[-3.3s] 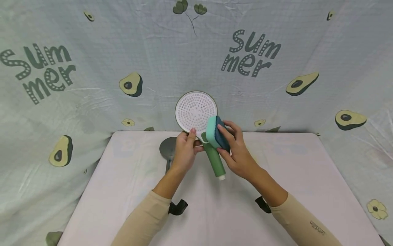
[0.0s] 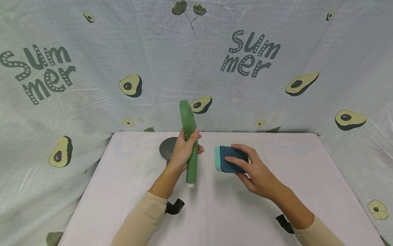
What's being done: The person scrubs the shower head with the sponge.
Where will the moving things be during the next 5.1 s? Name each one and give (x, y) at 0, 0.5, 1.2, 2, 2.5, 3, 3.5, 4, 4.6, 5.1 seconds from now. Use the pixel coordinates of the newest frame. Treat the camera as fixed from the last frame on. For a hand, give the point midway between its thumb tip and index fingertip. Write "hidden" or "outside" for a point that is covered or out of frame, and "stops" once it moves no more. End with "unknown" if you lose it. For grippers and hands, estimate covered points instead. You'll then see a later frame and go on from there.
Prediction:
green shower head: (191, 133) (196, 137) (207, 131) (207, 124) (202, 129) (203, 128) (196, 128) (200, 131) stops
blue and teal sponge: (231, 159) (229, 158) (217, 146) (216, 138) (212, 160) (216, 137) (214, 173) (217, 134) (212, 162) (209, 173)
left hand: (195, 127) (192, 128) (202, 136) (202, 135) (195, 128) (198, 131) (190, 126) (196, 129) stops
right hand: (227, 166) (225, 164) (213, 154) (213, 144) (208, 166) (213, 144) (209, 177) (213, 143) (211, 169) (209, 179)

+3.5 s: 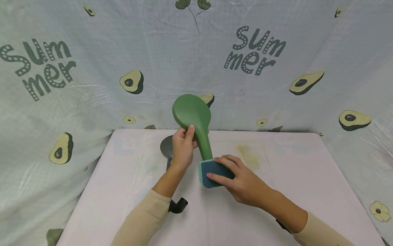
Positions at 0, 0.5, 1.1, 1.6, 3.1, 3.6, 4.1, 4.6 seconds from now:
blue and teal sponge: (216, 173) (220, 133) (214, 161) (211, 172) (219, 138) (224, 165) (208, 177) (221, 169)
left hand: (192, 124) (199, 128) (200, 127) (198, 127) (196, 128) (185, 119) stops
right hand: (212, 177) (216, 142) (213, 168) (212, 178) (217, 143) (221, 171) (206, 184) (218, 175)

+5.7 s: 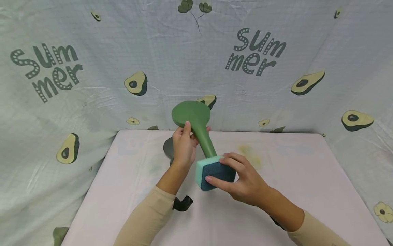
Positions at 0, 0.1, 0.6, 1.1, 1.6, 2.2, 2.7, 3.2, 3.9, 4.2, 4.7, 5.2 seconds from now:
green shower head: (197, 126) (197, 126) (198, 128) (200, 127) (214, 145) (227, 157) (229, 159) (228, 158) (225, 159) stops
blue and teal sponge: (215, 173) (215, 173) (214, 170) (230, 168) (249, 159) (258, 159) (259, 161) (257, 161) (248, 164) (247, 164) (246, 165) (245, 167)
left hand: (188, 119) (189, 119) (188, 122) (190, 124) (204, 140) (218, 150) (218, 153) (210, 147) (187, 152) (176, 157) (171, 163) (171, 162)
right hand: (211, 180) (211, 179) (211, 175) (226, 175) (245, 165) (253, 165) (252, 166) (250, 166) (243, 169) (242, 169) (241, 170) (239, 171)

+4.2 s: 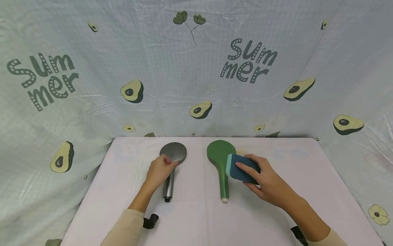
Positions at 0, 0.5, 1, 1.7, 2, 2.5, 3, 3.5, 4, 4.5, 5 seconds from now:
dark gray shower head: (173, 163) (172, 163) (171, 163) (168, 164) (167, 159) (172, 147) (190, 144) (201, 151) (208, 143) (213, 120) (206, 145)
blue and teal sponge: (243, 169) (242, 170) (240, 172) (248, 169) (246, 166) (239, 158) (223, 146) (212, 137) (221, 116) (211, 140) (217, 124)
left hand: (172, 163) (168, 169) (168, 168) (164, 166) (165, 163) (171, 152) (190, 149) (204, 150) stops
right hand: (238, 174) (237, 175) (235, 176) (243, 173) (242, 170) (235, 163) (217, 153) (207, 144) (215, 124) (207, 146) (212, 133)

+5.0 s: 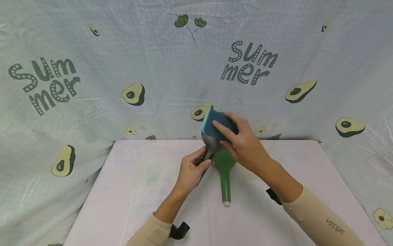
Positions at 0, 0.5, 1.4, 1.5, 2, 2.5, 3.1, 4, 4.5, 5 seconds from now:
dark gray shower head: (211, 146) (211, 145) (207, 143) (208, 143) (209, 127) (212, 147) (220, 132) (221, 130) (216, 150) (218, 126)
blue and teal sponge: (219, 126) (228, 130) (230, 128) (236, 121) (216, 146) (239, 117) (213, 149) (214, 147) (227, 119) (217, 141)
left hand: (208, 153) (207, 153) (205, 149) (206, 150) (204, 147) (213, 154) (214, 155) (215, 157) (216, 156) (214, 154)
right hand: (214, 135) (222, 138) (224, 134) (230, 127) (212, 151) (234, 124) (210, 155) (211, 154) (223, 127) (213, 149)

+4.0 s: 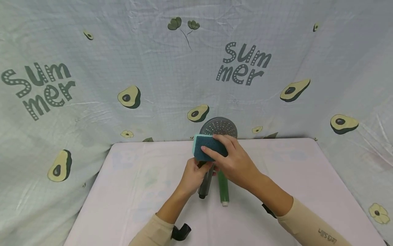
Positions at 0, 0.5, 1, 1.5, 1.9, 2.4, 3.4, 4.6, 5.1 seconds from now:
dark gray shower head: (217, 131) (212, 151) (213, 127) (210, 147) (201, 137) (207, 145) (202, 132) (208, 147) (208, 147)
blue and teal sponge: (209, 148) (222, 120) (213, 142) (224, 125) (217, 143) (225, 126) (216, 147) (239, 132) (236, 122)
left hand: (212, 159) (213, 157) (210, 155) (210, 154) (209, 152) (209, 152) (207, 148) (207, 154) (203, 156)
right hand: (207, 155) (218, 128) (209, 150) (220, 133) (214, 149) (220, 134) (213, 152) (238, 138) (236, 128)

